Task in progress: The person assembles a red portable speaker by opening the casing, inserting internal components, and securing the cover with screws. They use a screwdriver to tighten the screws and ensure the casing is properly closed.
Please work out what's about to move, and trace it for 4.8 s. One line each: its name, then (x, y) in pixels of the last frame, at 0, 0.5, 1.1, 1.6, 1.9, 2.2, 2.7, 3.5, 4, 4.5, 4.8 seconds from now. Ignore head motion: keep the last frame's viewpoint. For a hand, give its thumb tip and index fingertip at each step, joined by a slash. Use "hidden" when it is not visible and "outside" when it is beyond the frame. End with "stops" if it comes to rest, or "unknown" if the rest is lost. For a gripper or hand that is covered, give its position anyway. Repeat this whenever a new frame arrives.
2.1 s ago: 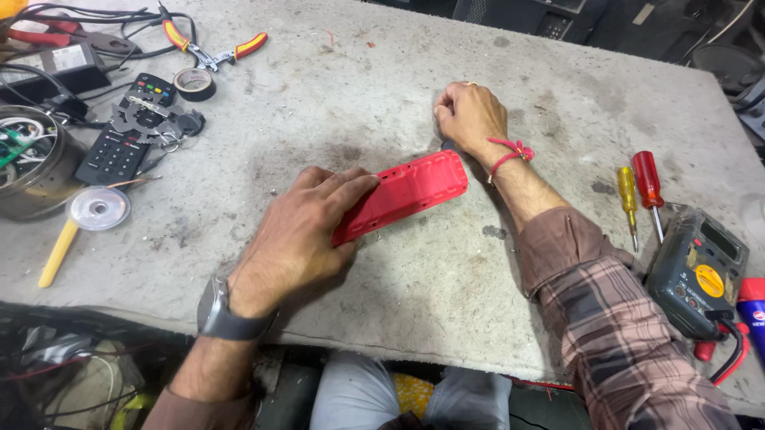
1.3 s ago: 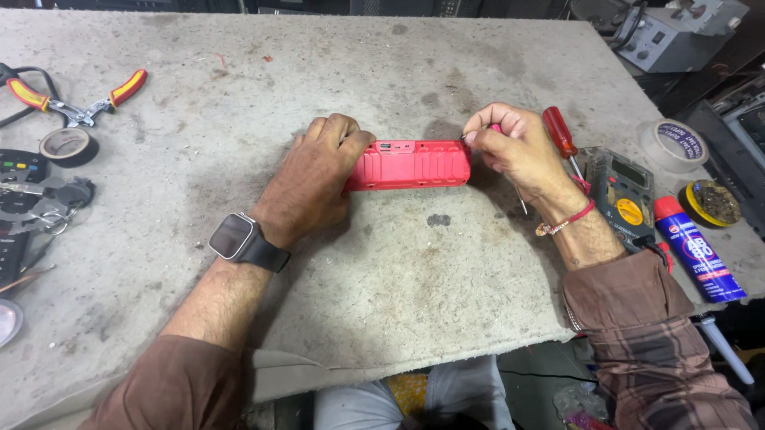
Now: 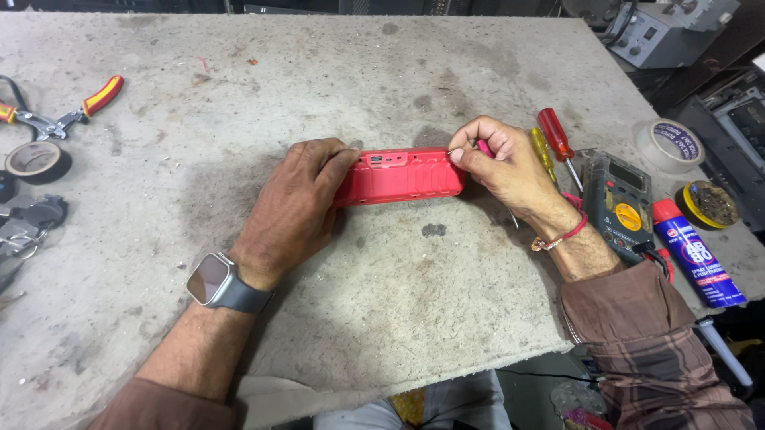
red portable speaker: (387, 177) (379, 175) (379, 179) (385, 179) (386, 177) (385, 185) (383, 183) (383, 184) (382, 192) stops
small pink-handled screwdriver: (496, 177) (492, 183) hidden hidden hidden (511, 157) (475, 154) (465, 153) (442, 162) stops
left hand: (333, 198)/(357, 152) (330, 205)/(346, 149) (353, 222)/(344, 163) (359, 223)/(351, 158) (360, 220)/(354, 156) (351, 229)/(347, 165) (349, 229)/(345, 167) (351, 230)/(347, 164) (341, 239)/(348, 170) stops
right hand: (454, 154)/(454, 154) (444, 155)/(444, 156) (426, 178)/(420, 167) (435, 180)/(427, 170) (436, 181)/(429, 166) (500, 153)/(518, 106) (477, 145)/(504, 120) (455, 148)/(485, 124) (445, 156)/(433, 112) (438, 158)/(427, 112) (432, 162)/(437, 127)

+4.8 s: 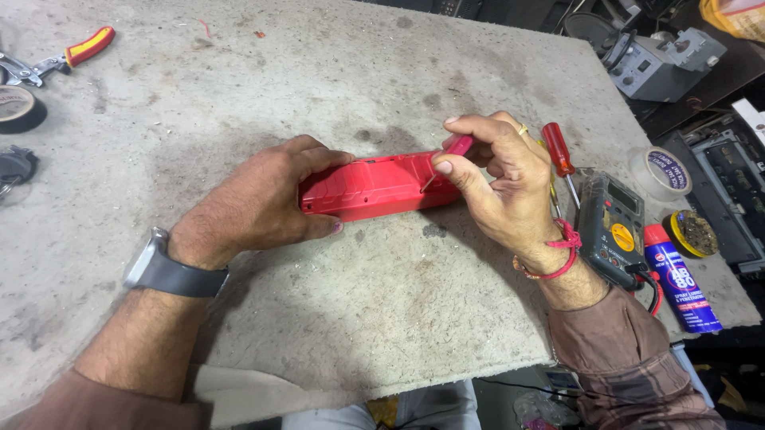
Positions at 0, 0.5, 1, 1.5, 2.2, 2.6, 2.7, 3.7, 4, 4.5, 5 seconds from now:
red portable speaker: (381, 186) (381, 187) (383, 189) (380, 188) (376, 189) (380, 186) (378, 186) (396, 178) (393, 176) (383, 185) (365, 175)
small pink-handled screwdriver: (446, 160) (442, 164) (446, 166) (431, 166) (436, 162) (439, 159) (442, 161) (462, 142) (449, 160) (456, 159) (477, 150)
left hand: (335, 233)/(351, 159) (333, 233)/(348, 162) (331, 232)/(347, 161) (423, 201)/(413, 142) (430, 169)/(411, 102) (433, 175)/(404, 86) (439, 181)/(397, 82) (455, 167)/(445, 98) (447, 166)/(445, 108) (433, 198)/(422, 91) (367, 200)/(393, 155)
right hand: (440, 161)/(450, 126) (448, 167)/(437, 127) (439, 165)/(438, 135) (421, 170)/(416, 124) (431, 152)/(424, 115) (434, 151)/(429, 115) (427, 147)/(428, 114) (443, 140)/(455, 125) (445, 145)/(440, 114) (471, 136)/(471, 111) (460, 141)/(459, 125)

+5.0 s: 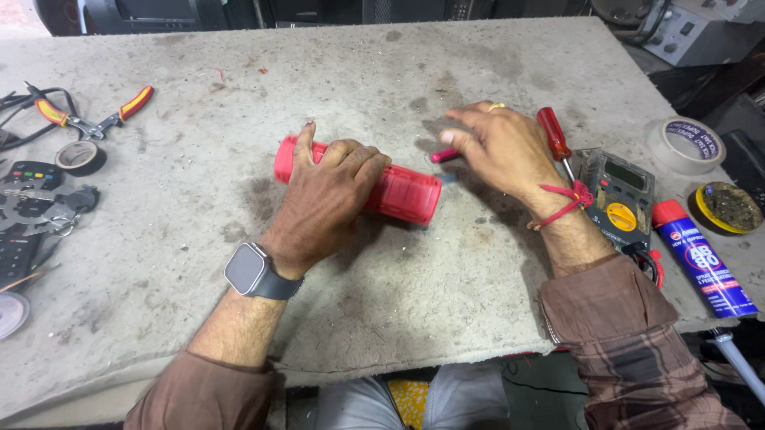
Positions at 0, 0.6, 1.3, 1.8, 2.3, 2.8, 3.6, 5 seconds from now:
red portable speaker: (359, 180) (412, 183) (426, 161) (427, 162) (435, 158) (433, 158) (374, 158) (345, 178)
left hand: (365, 203)/(382, 159) (392, 196)/(404, 177) (448, 253)/(426, 186) (447, 245)/(423, 180) (447, 239)/(429, 182) (448, 239)/(421, 175) (344, 196)/(331, 136) (281, 131)/(268, 113)
right hand: (450, 139)/(451, 123) (428, 139)/(398, 138) (463, 127)/(421, 133) (459, 127)/(437, 125) (468, 125)/(447, 127) (463, 124)/(448, 123) (453, 114)/(428, 120) (433, 140)/(421, 150)

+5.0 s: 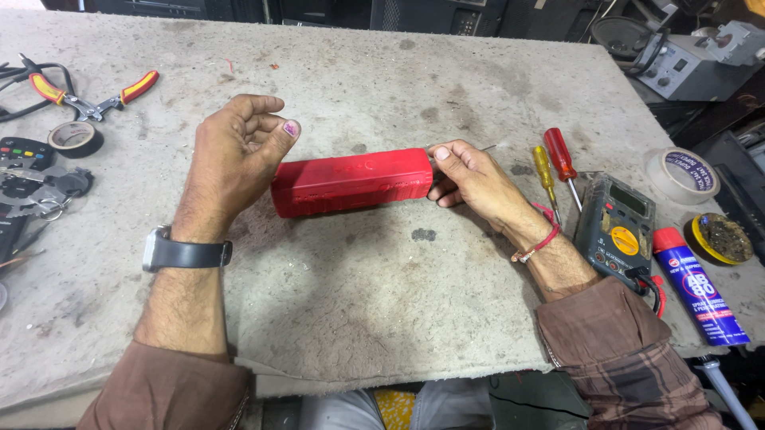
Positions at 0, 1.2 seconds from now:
left hand: (290, 129)/(278, 109) (326, 165)/(317, 155)
right hand: (441, 150)/(427, 159) (528, 80)/(513, 89)

